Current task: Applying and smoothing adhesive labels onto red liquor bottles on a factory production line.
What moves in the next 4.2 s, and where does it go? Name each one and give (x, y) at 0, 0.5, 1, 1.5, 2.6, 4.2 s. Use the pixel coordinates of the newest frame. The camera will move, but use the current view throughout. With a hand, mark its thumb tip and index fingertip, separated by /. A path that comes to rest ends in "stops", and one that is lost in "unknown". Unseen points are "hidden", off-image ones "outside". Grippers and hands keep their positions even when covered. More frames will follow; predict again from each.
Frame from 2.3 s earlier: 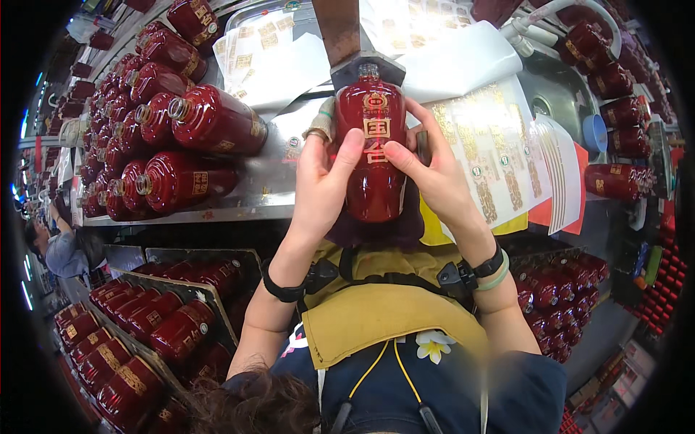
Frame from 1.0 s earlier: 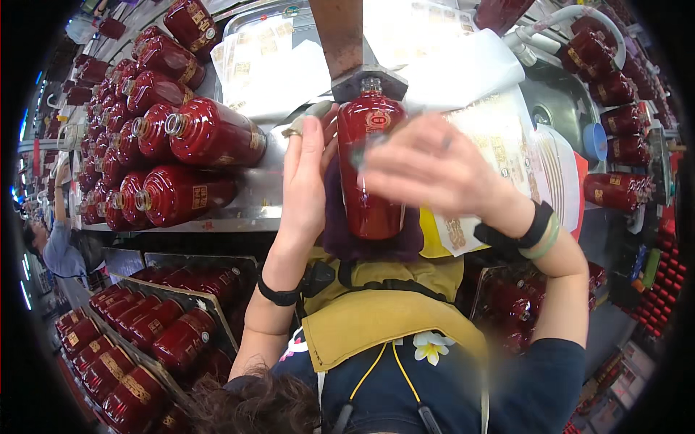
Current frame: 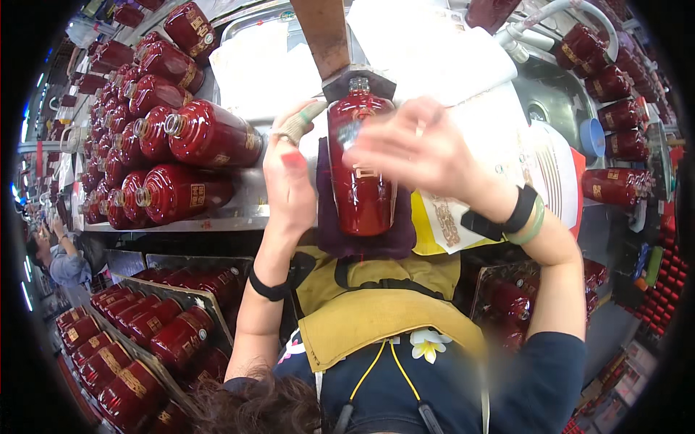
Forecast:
dark green squeegee: (350, 133) hidden hidden hidden hidden (433, 182)
gold band label with round green emblem: hidden hidden hidden (510, 120) (450, 101) (370, 185)
left hand: (298, 148)/(323, 105) (256, 186)/(290, 120) (255, 176)/(293, 119) (265, 169)/(294, 116) (422, 60)/(459, 76) (334, 186)/(326, 157)
right hand: (380, 159)/(366, 150) (369, 212)/(357, 210) (503, 103)/(522, 107) (491, 88)/(508, 85) (480, 98)/(489, 105) (400, 179)/(401, 181)

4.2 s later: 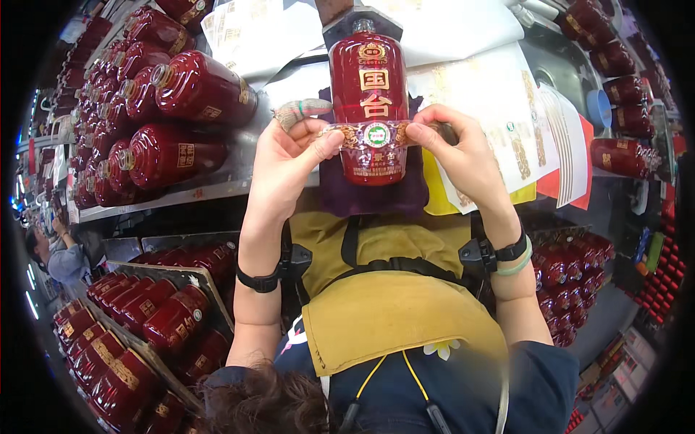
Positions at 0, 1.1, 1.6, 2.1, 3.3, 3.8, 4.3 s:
dark green squeegee: (445, 132) (445, 132) (445, 132) (445, 132) (426, 82) (427, 113) (436, 119)
gold band label with round green emblem: (376, 136) (376, 136) (376, 136) (375, 136) (378, 135) (383, 135) (390, 135)
left hand: (336, 136)/(326, 108) (336, 134)/(325, 110) (336, 134)/(326, 106) (336, 136)/(327, 105) (362, 141)/(330, 97) (330, 131)/(325, 120) (338, 139)/(325, 114)
right hand: (409, 128)/(409, 132) (407, 127)/(409, 132) (407, 129)/(410, 133) (407, 128)/(410, 134) (429, 85)/(414, 59) (383, 125)/(406, 81) (392, 135)/(419, 81)

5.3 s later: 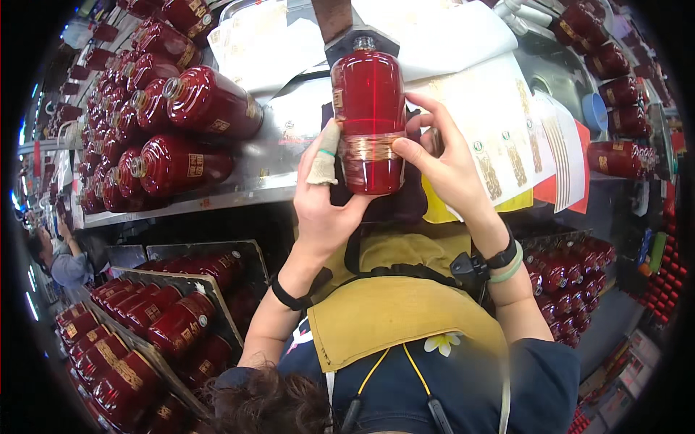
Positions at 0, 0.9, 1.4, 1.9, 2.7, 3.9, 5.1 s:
dark green squeegee: (430, 140) (422, 145) (432, 116) (424, 124) (423, 139) (398, 196) hidden
left hand: (373, 184)/(339, 128) (375, 187)/(350, 138) (389, 189)/(364, 125) (381, 179)/(341, 121) (360, 160)/(332, 114) (374, 206)/(350, 158) (368, 187)/(339, 131)
right hand: (395, 147)/(411, 101) (383, 150)/(402, 108) (434, 112)/(438, 84) (428, 115)/(426, 97) (399, 153)/(409, 107) (416, 216)/(402, 214) (389, 228)/(378, 220)

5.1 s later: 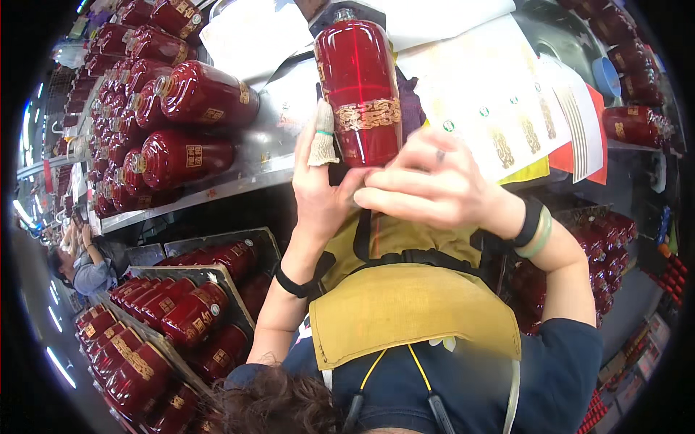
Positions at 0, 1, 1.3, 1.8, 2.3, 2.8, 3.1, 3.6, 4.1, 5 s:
dark green squeegee: hidden (370, 146) (397, 67) (346, 150) (393, 70) (361, 184) (363, 178) (361, 185) (363, 183) (372, 68)
left hand: (368, 163)/(328, 108) (379, 162)/(350, 100) (387, 160)/(378, 102) (369, 148)/(324, 97) (370, 152)/(316, 93) (378, 151)/(326, 99) (370, 164)/(328, 102) (372, 159)/(333, 108) (383, 158)/(331, 99) (388, 158)/(327, 100)
right hand: (386, 202)/(372, 194) (396, 149)/(387, 136) (410, 71)/(407, 59) (381, 164)/(370, 159) (404, 73)/(397, 64) (384, 183)/(372, 179) (393, 173)/(379, 169) (396, 191)/(375, 188) (391, 185)/(377, 174) (402, 69)/(391, 57)

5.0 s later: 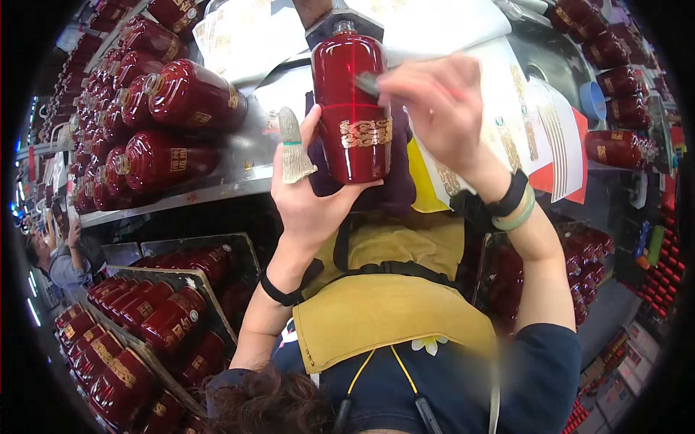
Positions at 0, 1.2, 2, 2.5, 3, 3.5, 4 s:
dark green squeegee: (369, 85) (381, 22) (365, 196) (355, 193) (363, 140) (372, 86) (350, 196)
gold band label with round green emblem: (364, 133) (359, 135) (366, 132) (370, 132) (348, 135) (351, 134) (346, 134)
left hand: (374, 175)/(320, 113) (353, 170)/(309, 107) (353, 172)/(321, 112) (351, 168)/(322, 115) (356, 167)/(310, 104) (354, 174)/(310, 105) (345, 170)/(321, 106)
right hand: (399, 88)/(390, 75) (379, 22)/(376, 5) (389, 210)/(370, 205) (380, 207)/(367, 192) (356, 213)/(347, 209) (386, 102)/(387, 90) (372, 195)/(367, 189)

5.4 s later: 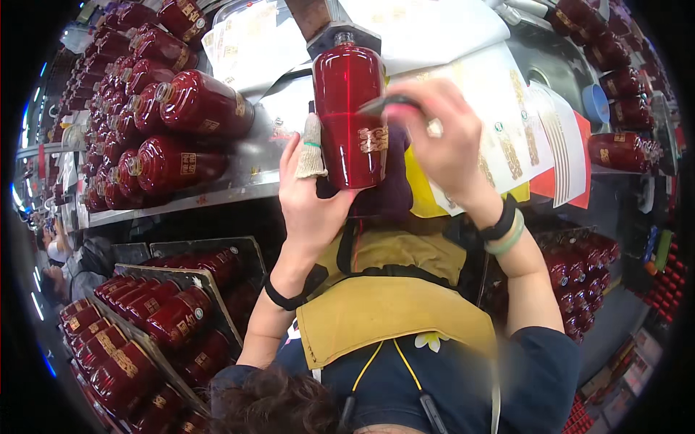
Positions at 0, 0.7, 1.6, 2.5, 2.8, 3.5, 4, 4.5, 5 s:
dark green squeegee: (386, 106) (438, 89) (408, 201) (434, 100) (402, 91) (413, 99) stops
gold band label with round green emblem: (371, 140) (370, 142) (368, 143) (383, 141) (386, 154) (389, 159) stops
left hand: (359, 173)/(329, 126) (310, 68)/(284, 54) (274, 17)/(274, 11) (313, 103)/(293, 68) (338, 104)/(324, 74) (332, 88)/(338, 83) (338, 86)/(338, 80) stops
right hand: (398, 117)/(392, 106) (437, 83)/(442, 73) (363, 209)/(360, 164) (389, 94)/(397, 68) (354, 95)/(379, 63) (363, 94)/(382, 62) (362, 98)/(382, 62) stops

